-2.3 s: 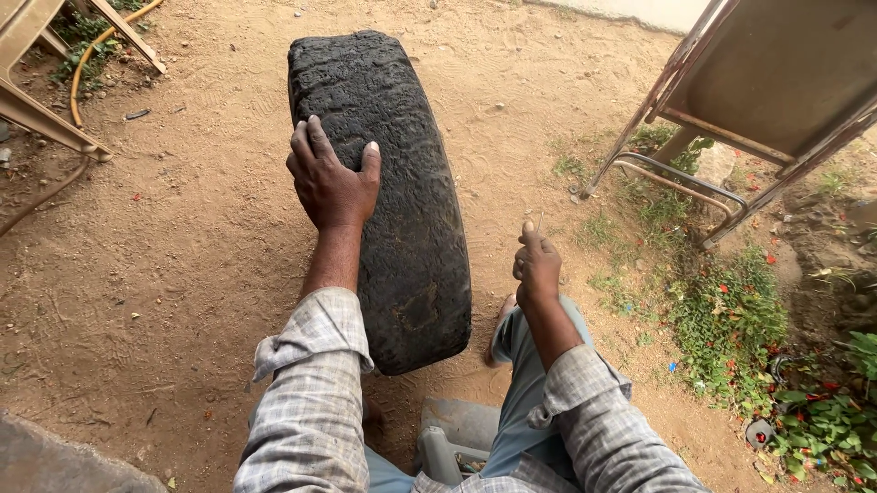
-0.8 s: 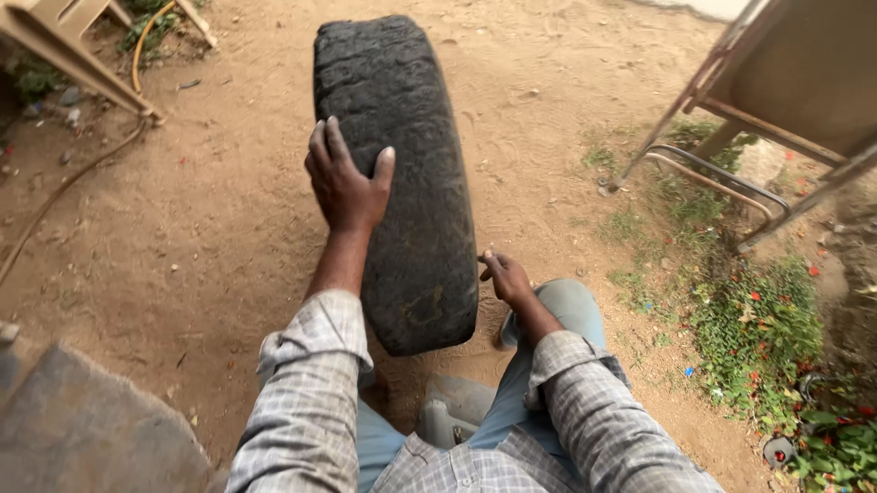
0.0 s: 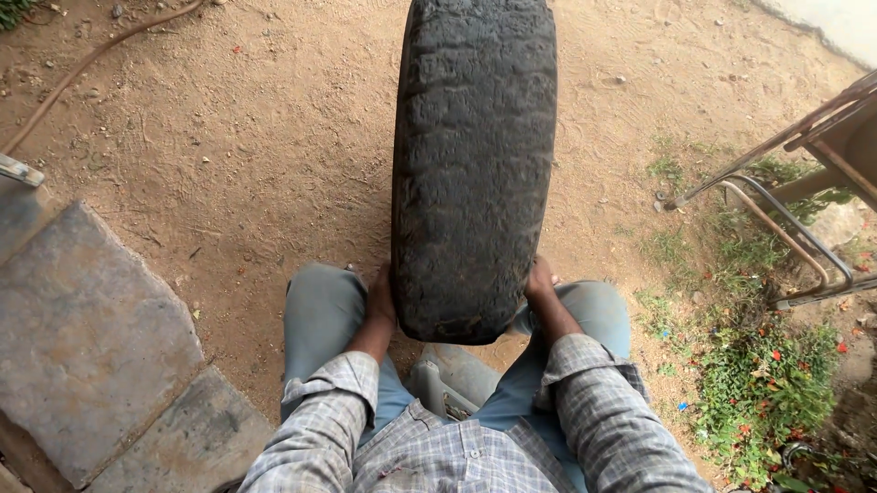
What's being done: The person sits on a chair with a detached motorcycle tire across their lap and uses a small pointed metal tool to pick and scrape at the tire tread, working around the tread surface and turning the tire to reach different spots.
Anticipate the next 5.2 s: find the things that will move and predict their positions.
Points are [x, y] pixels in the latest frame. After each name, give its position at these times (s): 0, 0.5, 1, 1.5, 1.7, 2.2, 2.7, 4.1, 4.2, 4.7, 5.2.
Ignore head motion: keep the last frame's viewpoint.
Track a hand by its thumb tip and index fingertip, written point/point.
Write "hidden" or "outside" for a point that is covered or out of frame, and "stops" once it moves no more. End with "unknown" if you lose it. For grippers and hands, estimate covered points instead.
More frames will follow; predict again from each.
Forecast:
worn black tire: [473, 157] [472, 157] [474, 138] [477, 172] [475, 178] [472, 178] [473, 173] stops
thin pointed metal tool: hidden hidden hidden hidden hidden [553, 246] [552, 236] [533, 208] stops
left hand: [385, 258]/[408, 261] [396, 246]/[413, 246] [401, 221]/[422, 218] [439, 256]/[401, 213] [442, 267]/[396, 221] [438, 230]/[394, 183] [439, 169]/[399, 127] [411, 147]/[402, 113] [411, 147]/[402, 113] [411, 148]/[402, 114] [450, 108]/[410, 60]
right hand: [522, 249]/[511, 248] [503, 246]/[506, 237] [528, 228]/[507, 233] [563, 234]/[543, 237] [560, 237]/[532, 244] [541, 262]/[544, 247] [550, 249]/[549, 241] [537, 234]/[537, 215] [536, 234]/[537, 215] [536, 233]/[537, 216] [546, 219]/[533, 210]

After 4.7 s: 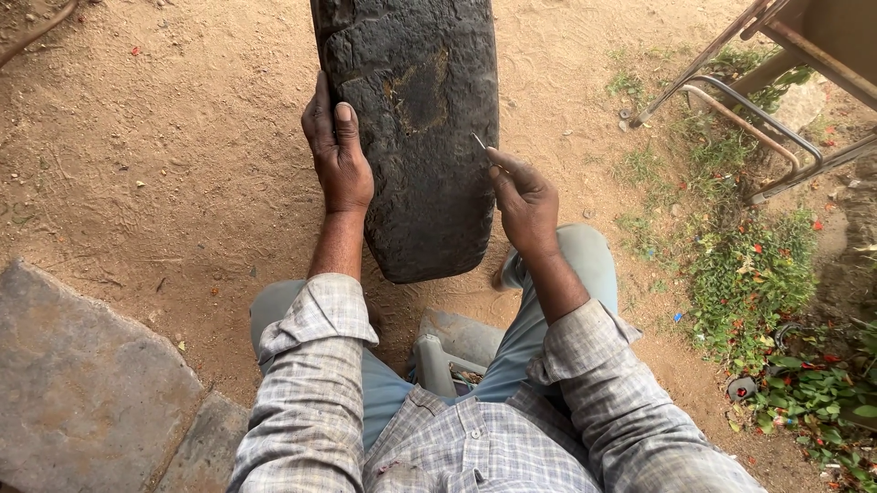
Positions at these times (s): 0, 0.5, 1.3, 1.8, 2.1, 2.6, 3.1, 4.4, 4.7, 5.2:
worn black tire: [417, 116] [415, 119] [421, 111] [417, 115] [411, 112] [408, 107] [403, 96] [402, 102] stops
thin pointed metal tool: [484, 147] [479, 145] [482, 136] [475, 139] [470, 138] [466, 139] [465, 144] stops
left hand: [340, 110]/[322, 75] [371, 56]/[312, 10] [379, 50]/[329, 9] [378, 48]/[325, 2] stops
right hand: [494, 172]/[491, 154] [499, 153]/[484, 148] [493, 149]/[486, 145] [480, 161]/[476, 151] [474, 162]/[472, 148] [464, 164]/[467, 148] [460, 167]/[469, 146] [472, 163]/[471, 170] stops

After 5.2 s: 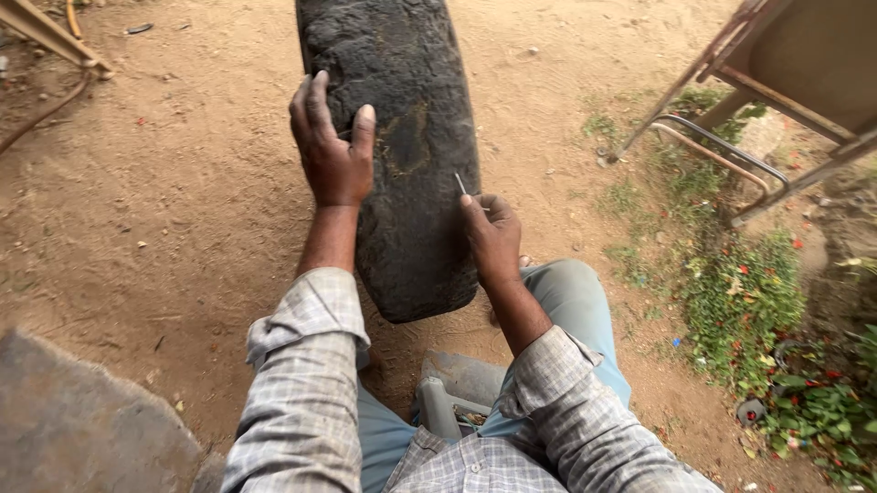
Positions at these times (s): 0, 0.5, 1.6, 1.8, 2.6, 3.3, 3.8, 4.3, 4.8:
worn black tire: [399, 153] [383, 137] [375, 120] [390, 135] [402, 156] stops
left hand: [366, 108]/[318, 74] [335, 126]/[323, 126] [349, 122]/[301, 89] [358, 114]/[305, 82] [364, 113]/[313, 81] stops
right hand: [467, 198]/[467, 204] [458, 189]/[445, 191] [458, 199]/[454, 185] [467, 198]/[462, 186] [474, 183]/[469, 179] [477, 190]/[469, 182] [487, 199]/[477, 185] [481, 207]/[467, 192] [484, 200]/[472, 185]

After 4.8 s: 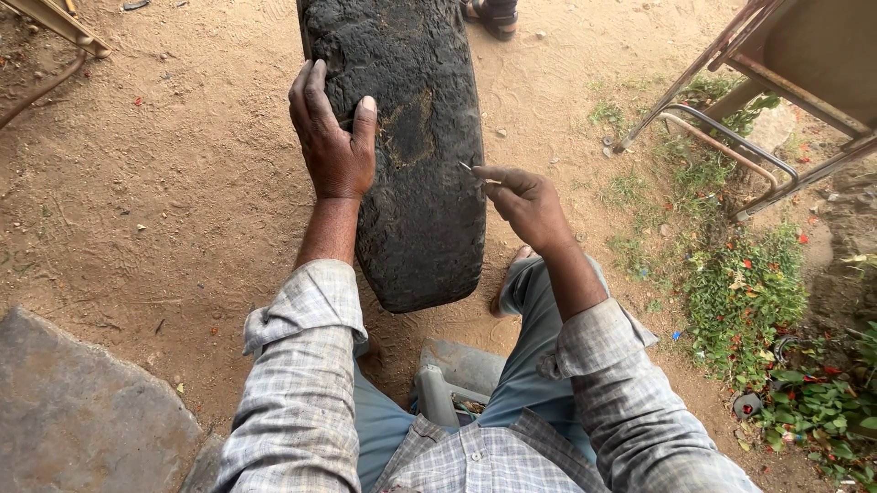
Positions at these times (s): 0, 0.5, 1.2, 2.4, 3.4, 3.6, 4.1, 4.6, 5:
right hand: [489, 190]/[478, 174] [490, 195]/[477, 181] [490, 191]/[477, 179] [490, 191]/[479, 182] [484, 182]/[471, 175] [493, 177]/[491, 194] [478, 175]/[468, 172] [474, 184]/[466, 175] [473, 188]/[467, 177]

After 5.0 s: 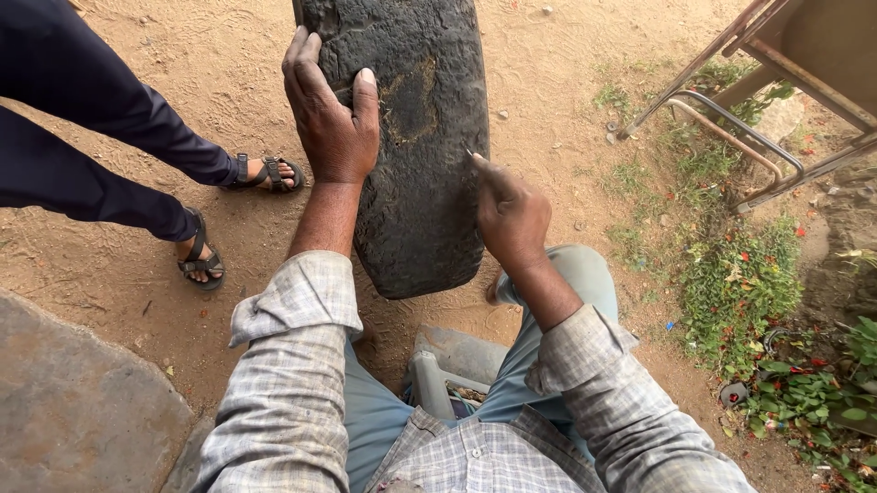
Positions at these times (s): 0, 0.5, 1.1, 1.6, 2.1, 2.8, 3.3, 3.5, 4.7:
thin pointed metal tool: [471, 155] [472, 156] [471, 156] [472, 156] [457, 177] [472, 166] [445, 162] [443, 165] hidden
left hand: [364, 71]/[316, 35] [364, 70]/[316, 33] [363, 71]/[317, 34] [362, 70]/[315, 33] [363, 71]/[317, 34] [314, 81]/[294, 66] [311, 102]/[300, 87] [312, 105]/[301, 89] [321, 105]/[304, 94]
right hand: [482, 173]/[476, 161] [479, 179]/[476, 162] [474, 183]/[473, 161] [474, 185]/[475, 162] [472, 193]/[464, 181] [484, 186]/[479, 172] [464, 187]/[461, 173] [460, 188]/[457, 174] [418, 196]/[424, 204]

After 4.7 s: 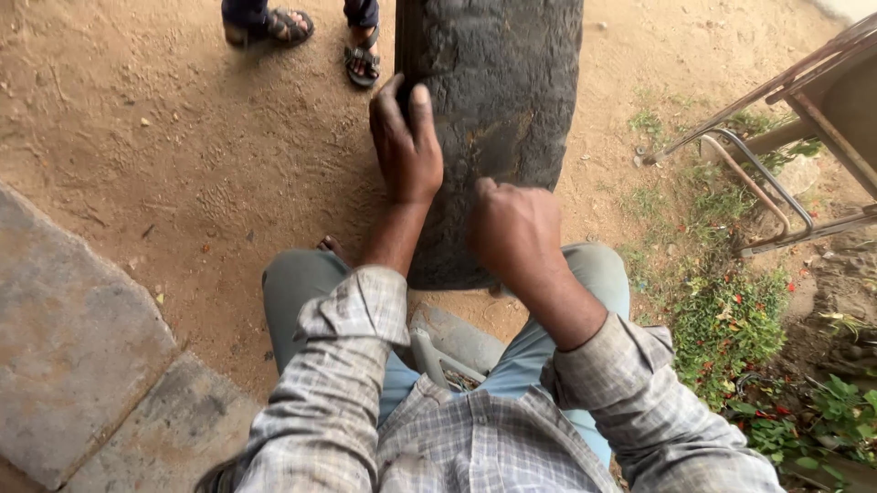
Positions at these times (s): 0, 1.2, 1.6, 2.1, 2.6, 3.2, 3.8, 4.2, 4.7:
thin pointed metal tool: hidden [495, 191] hidden hidden hidden [520, 200] [517, 169] [508, 183] [513, 140]
left hand: [421, 92]/[399, 74] [436, 87]/[394, 55] [434, 84]/[391, 54] [436, 87]/[396, 58] [438, 84]/[396, 52] [435, 94]/[400, 60] [399, 96]/[388, 78] [407, 103]/[391, 90] [441, 150]/[398, 123]
right hand: [489, 201]/[493, 210] [524, 179]/[526, 162] [527, 121]/[505, 109] [517, 115]/[497, 115] [523, 195]/[525, 234] [558, 207]/[544, 223] [550, 192]/[536, 203] [554, 177]/[548, 175] [520, 172]/[524, 158]

